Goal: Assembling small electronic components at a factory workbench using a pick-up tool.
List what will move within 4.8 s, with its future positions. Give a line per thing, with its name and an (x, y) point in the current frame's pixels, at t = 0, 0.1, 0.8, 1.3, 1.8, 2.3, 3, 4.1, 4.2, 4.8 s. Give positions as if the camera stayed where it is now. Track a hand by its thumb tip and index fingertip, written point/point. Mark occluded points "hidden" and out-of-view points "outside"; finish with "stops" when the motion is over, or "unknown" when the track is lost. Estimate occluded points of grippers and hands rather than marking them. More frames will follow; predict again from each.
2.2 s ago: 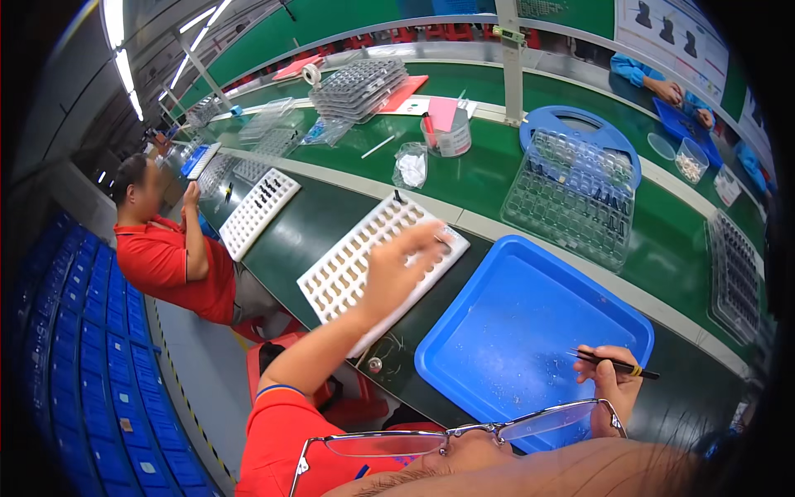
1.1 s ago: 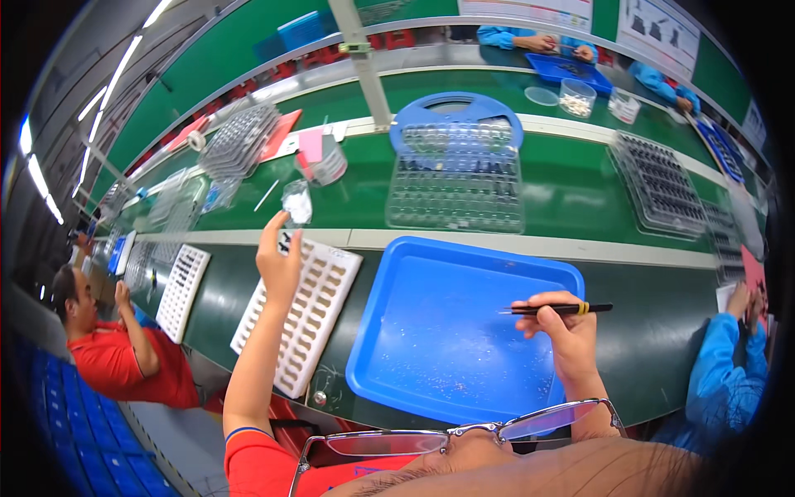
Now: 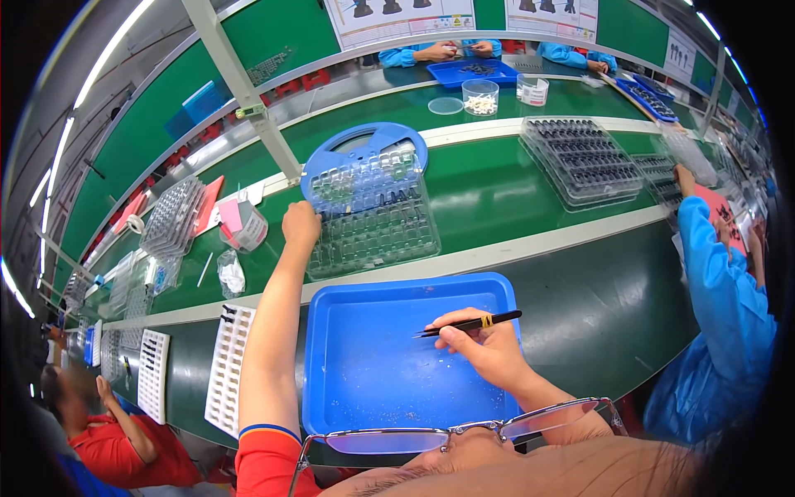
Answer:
black tweezers with yellow band: (471, 324) (470, 324) (468, 318) (474, 307) (479, 307) (481, 311) (482, 310) (480, 311) (477, 311) (463, 354)
small black plastic component: hidden hidden hidden hidden (316, 378) (388, 365) (397, 372) (401, 374) (401, 374) (392, 374)
left hand: (318, 218)/(308, 214) (318, 221)/(309, 214) (295, 371)/(288, 356) outside (318, 378)/(307, 372) (393, 373)/(399, 357) (401, 380)/(407, 365) (404, 382)/(408, 369) (404, 382)/(408, 369) (398, 384)/(391, 353)
right hand: (443, 334)/(435, 326) (443, 333)/(435, 326) (441, 327)/(435, 320) (454, 318)/(452, 317) (459, 318)/(458, 316) (461, 318)/(459, 313) (460, 319)/(459, 314) (457, 319)/(457, 314) (455, 319)/(456, 314) (446, 362)/(440, 358)

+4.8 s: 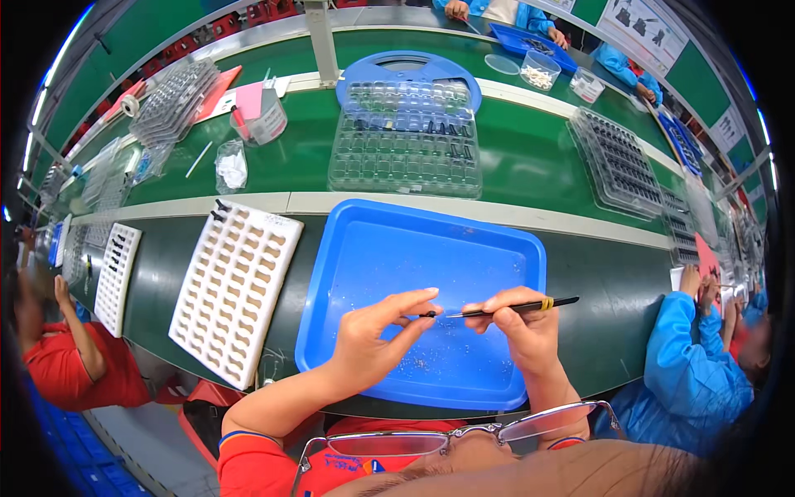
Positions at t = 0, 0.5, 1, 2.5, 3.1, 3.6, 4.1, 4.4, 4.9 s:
black tweezers with yellow band: (515, 308) (502, 312) (500, 314) (524, 272) stops
right hand: (498, 313)/(486, 307) (479, 320)/(467, 309) (477, 323)/(467, 314) (503, 275)/(502, 275) (503, 274)/(502, 273) unknown

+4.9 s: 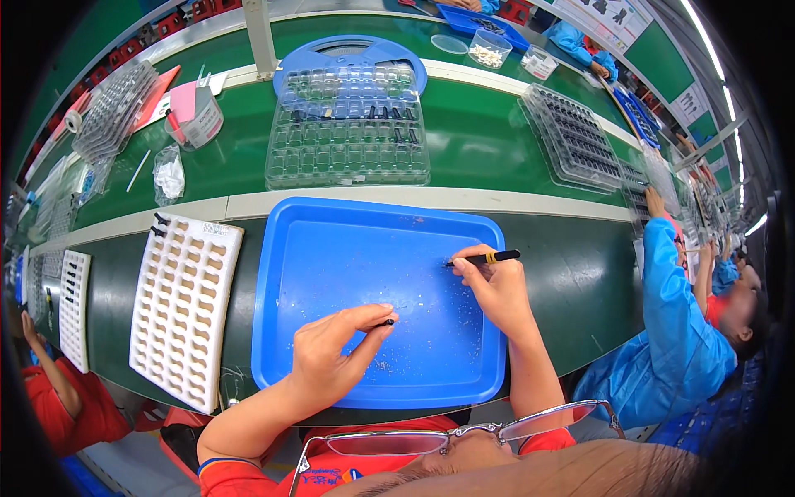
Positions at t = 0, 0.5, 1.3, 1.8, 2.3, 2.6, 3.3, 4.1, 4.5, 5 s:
black tweezers with yellow band: (484, 258) (480, 271) (462, 311) (463, 310) (470, 307) (470, 315) (463, 313) (467, 315) (467, 314) (483, 290)
small black plastic component: (383, 323) (376, 322) (383, 326) (388, 329) (389, 331) (390, 333) (391, 330) (392, 332) (394, 330) (235, 265)
right hand: (460, 262)/(458, 260) (453, 272)/(448, 267) (440, 321)/(426, 312) (442, 320)/(429, 313) (445, 318)/(433, 308) (447, 326)/(434, 316) (440, 325)/(427, 316) (445, 327)/(433, 318) (444, 325)/(431, 317) (467, 295)/(456, 284)

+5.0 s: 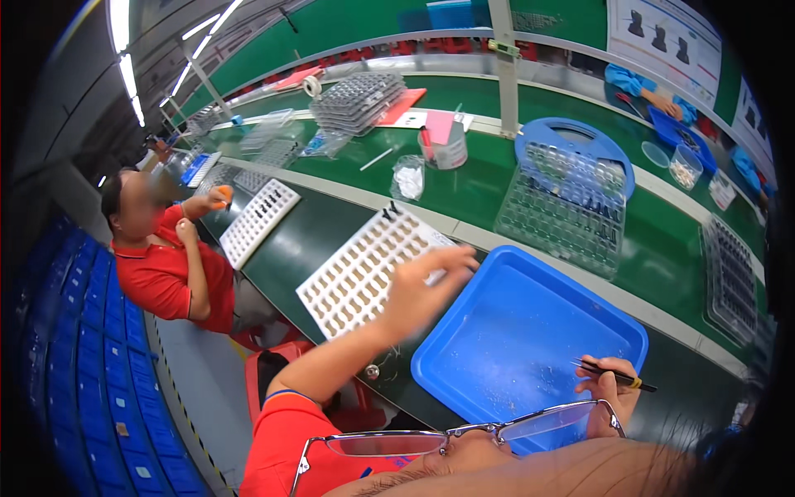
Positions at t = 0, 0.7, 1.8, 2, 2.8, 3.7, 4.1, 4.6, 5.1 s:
black tweezers with yellow band: (616, 375) (615, 368) (612, 353) (610, 350) (604, 352) (601, 360) (594, 349) stops
small black plastic component: (473, 267) (366, 216) (378, 221) stops
left hand: (465, 276)/(466, 248) (368, 223)/(362, 206) (599, 203)/(594, 191) (594, 203)/(584, 189) (599, 210)/(595, 202) (604, 213)/(592, 206) (591, 205)/(578, 199) (600, 197)/(587, 189) (600, 205)/(588, 197)
right hand: (604, 373)/(600, 363) (610, 367)/(603, 356) (596, 347)/(593, 340) (594, 344)/(588, 338) (588, 347)/(584, 340) (583, 353)/(582, 344) stops

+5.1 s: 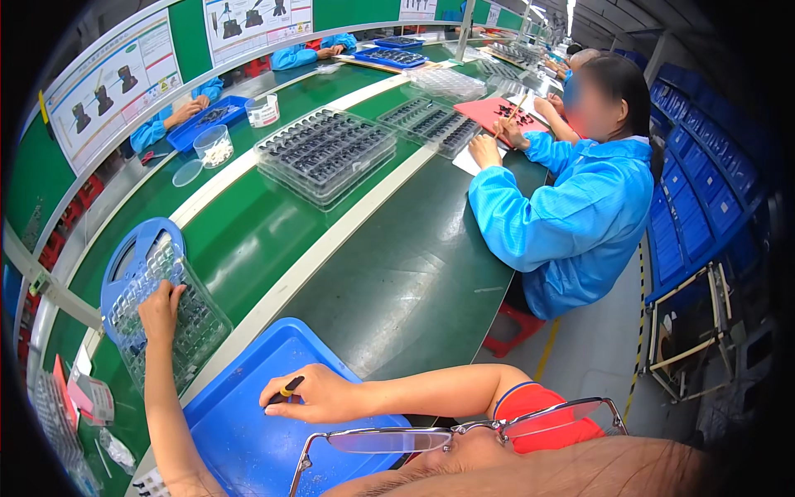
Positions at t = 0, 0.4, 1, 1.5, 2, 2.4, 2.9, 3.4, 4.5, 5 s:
black tweezers with yellow band: (284, 391) (289, 395) (291, 394) (300, 385) (300, 380) (299, 381) (340, 436) (301, 375) (307, 389) (307, 386)
small black plastic component: hidden hidden hidden hidden hidden hidden hidden (274, 459) (331, 456) (331, 456)
left hand: (179, 288)/(168, 297) (182, 294)/(171, 300) (184, 285)/(175, 290) (156, 311)/(153, 315) (190, 453)/(185, 456) (190, 450)/(186, 454) (311, 446)/(297, 446) (285, 464)/(275, 456) (333, 462)/(326, 459) (334, 462)/(326, 458)
right hand: (272, 413)/(268, 407) (275, 416)/(272, 408) (277, 414)/(274, 407) (284, 405)/(276, 396) (286, 399)/(277, 392) (284, 395)/(274, 389) (325, 459)/(309, 454) (286, 396)/(276, 392) (295, 408)/(292, 406) (295, 406)/(295, 405)

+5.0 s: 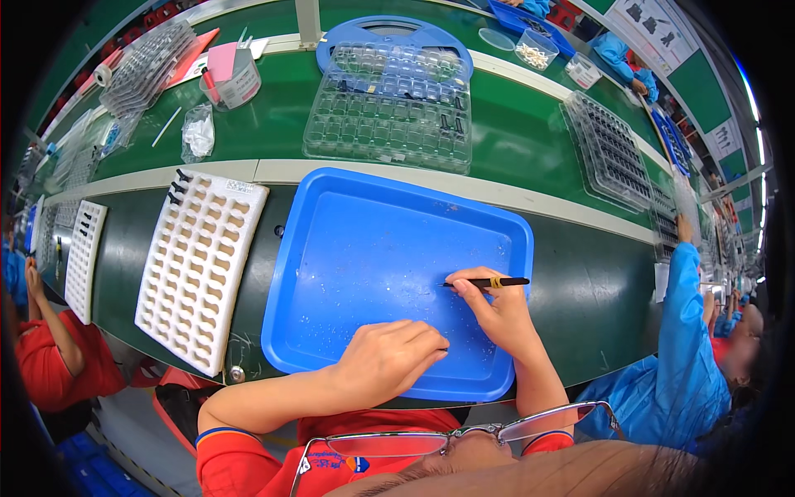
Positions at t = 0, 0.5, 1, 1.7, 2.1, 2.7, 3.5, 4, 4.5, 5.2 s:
black tweezers with yellow band: (487, 282) (486, 283) (485, 280) (526, 302) (506, 314) (502, 314) (499, 290) (483, 284) (476, 281) (474, 277)
small black plastic component: (442, 350) hidden hidden (421, 310) (424, 316) (426, 317) (423, 316) (411, 298) (411, 296) hidden
right hand: (458, 283)/(453, 281) (458, 283)/(452, 279) (456, 283)/(450, 277) (499, 302)/(479, 299) (488, 316)/(471, 309) (478, 319)/(463, 308) (476, 290)/(463, 285) (454, 288)/(448, 282) (449, 286)/(443, 279) (447, 279)/(441, 274)

